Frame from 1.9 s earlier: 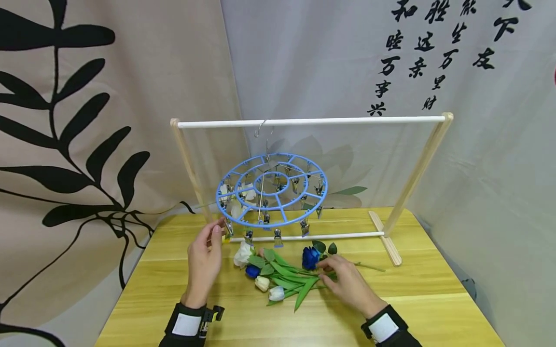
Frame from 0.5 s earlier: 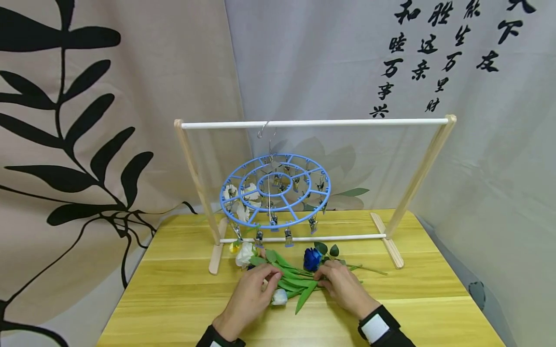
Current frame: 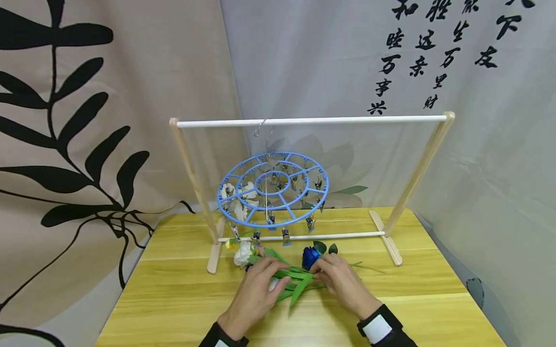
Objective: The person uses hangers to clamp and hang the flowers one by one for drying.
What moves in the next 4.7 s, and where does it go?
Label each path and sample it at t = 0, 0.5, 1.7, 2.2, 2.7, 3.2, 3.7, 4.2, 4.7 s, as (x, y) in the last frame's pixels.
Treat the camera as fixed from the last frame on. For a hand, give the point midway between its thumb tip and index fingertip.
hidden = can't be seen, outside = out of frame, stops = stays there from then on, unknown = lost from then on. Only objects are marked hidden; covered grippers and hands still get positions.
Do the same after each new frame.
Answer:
pale blue tulip: (301, 279) (299, 273) (296, 268) (288, 261) stops
left hand: (287, 274) (295, 273) (287, 271) (280, 265) (280, 264) (280, 266) (280, 265) (277, 263) (274, 254)
right hand: (310, 275) (305, 271) (302, 262) (310, 259) (317, 242) (318, 241) stops

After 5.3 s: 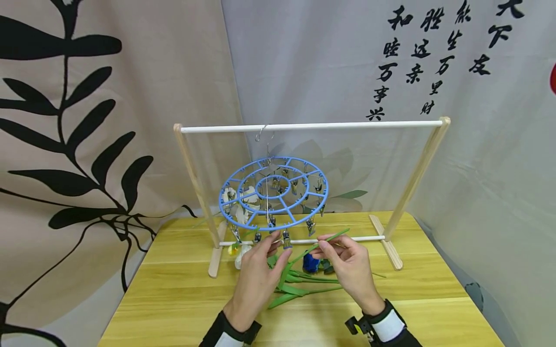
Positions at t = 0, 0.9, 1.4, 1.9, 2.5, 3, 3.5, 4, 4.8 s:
pale blue tulip: (288, 264) (287, 264) (286, 262) (283, 260) (281, 257) (279, 254) (282, 250) (279, 253) (261, 253)
left hand: (283, 240) (287, 235) (288, 236) (283, 235) (279, 235) (278, 235) (279, 235) (274, 241) (278, 284)
right hand: (316, 242) (314, 242) (314, 241) (311, 240) (307, 241) (306, 241) (308, 242) (306, 244) (286, 249)

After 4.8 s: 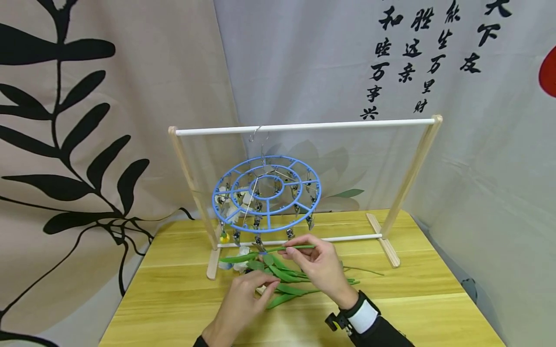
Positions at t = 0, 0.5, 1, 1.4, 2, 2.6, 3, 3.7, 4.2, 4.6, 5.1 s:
pale blue tulip: (259, 254) (248, 254) (245, 254) (254, 258) (273, 253) stops
left hand: (275, 284) (279, 287) (277, 291) (276, 292) (276, 293) (276, 293) (276, 296) (274, 294) (272, 286) (284, 285) (289, 289)
right hand: (283, 249) (266, 251) (254, 254) (263, 256) (282, 254) (302, 262) (305, 283) (307, 283) (311, 276) (309, 276) (307, 274)

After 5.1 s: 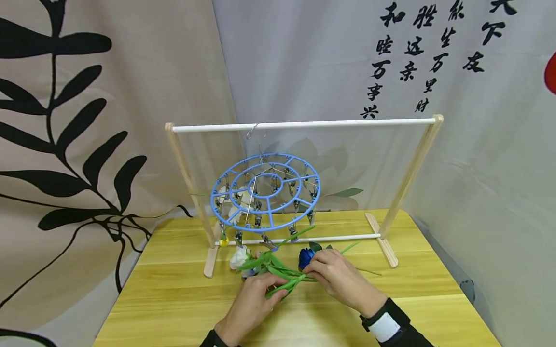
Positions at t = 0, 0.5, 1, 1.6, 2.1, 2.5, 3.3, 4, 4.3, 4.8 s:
cream tulip: (294, 281) (294, 279) (292, 274) (285, 268) (283, 267) (277, 262) (274, 259) stops
left hand: (286, 288) (285, 284) (283, 278) (277, 270) (274, 272) (267, 268) (265, 265) stops
right hand: (304, 274) (304, 255) (290, 233) (287, 234) (281, 238) (284, 237) (289, 236) (286, 236) (280, 238) (280, 239)

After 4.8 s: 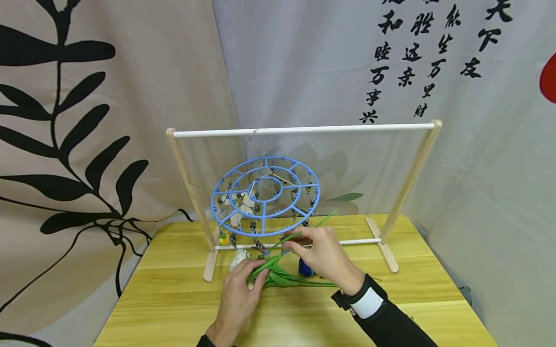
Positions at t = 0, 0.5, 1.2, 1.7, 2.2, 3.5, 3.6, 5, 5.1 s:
cream tulip: (272, 261) (267, 261) (253, 259) (243, 258) (232, 254) (222, 251) (222, 251) hidden hidden
left hand: (265, 266) (260, 265) (247, 263) (234, 260) (219, 257) (213, 251) (214, 252) (259, 286) (265, 289)
right hand: (279, 243) (294, 238) (317, 247) (326, 249) (326, 253) (319, 285) stops

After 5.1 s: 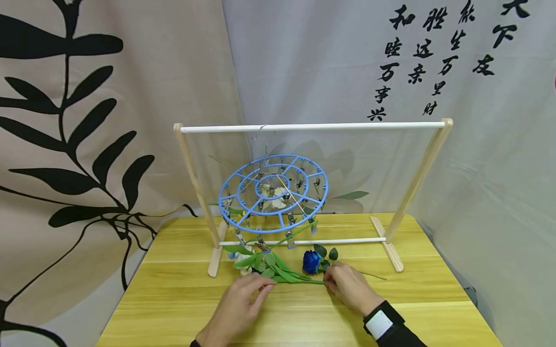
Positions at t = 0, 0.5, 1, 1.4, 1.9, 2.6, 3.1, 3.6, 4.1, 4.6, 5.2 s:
dark blue tulip: (283, 278) (286, 278) (281, 284) (275, 284) (275, 283) (271, 281) (269, 279) (269, 278) (267, 274) stops
left hand: (270, 286) (288, 286) (290, 281) (286, 283) (282, 281) (278, 279) (275, 279) (274, 277) (272, 273) stops
right hand: (323, 284) (326, 277) (323, 270) (319, 268) (316, 260) (309, 225) (303, 227) (298, 232) (297, 236) (301, 233) (299, 240)

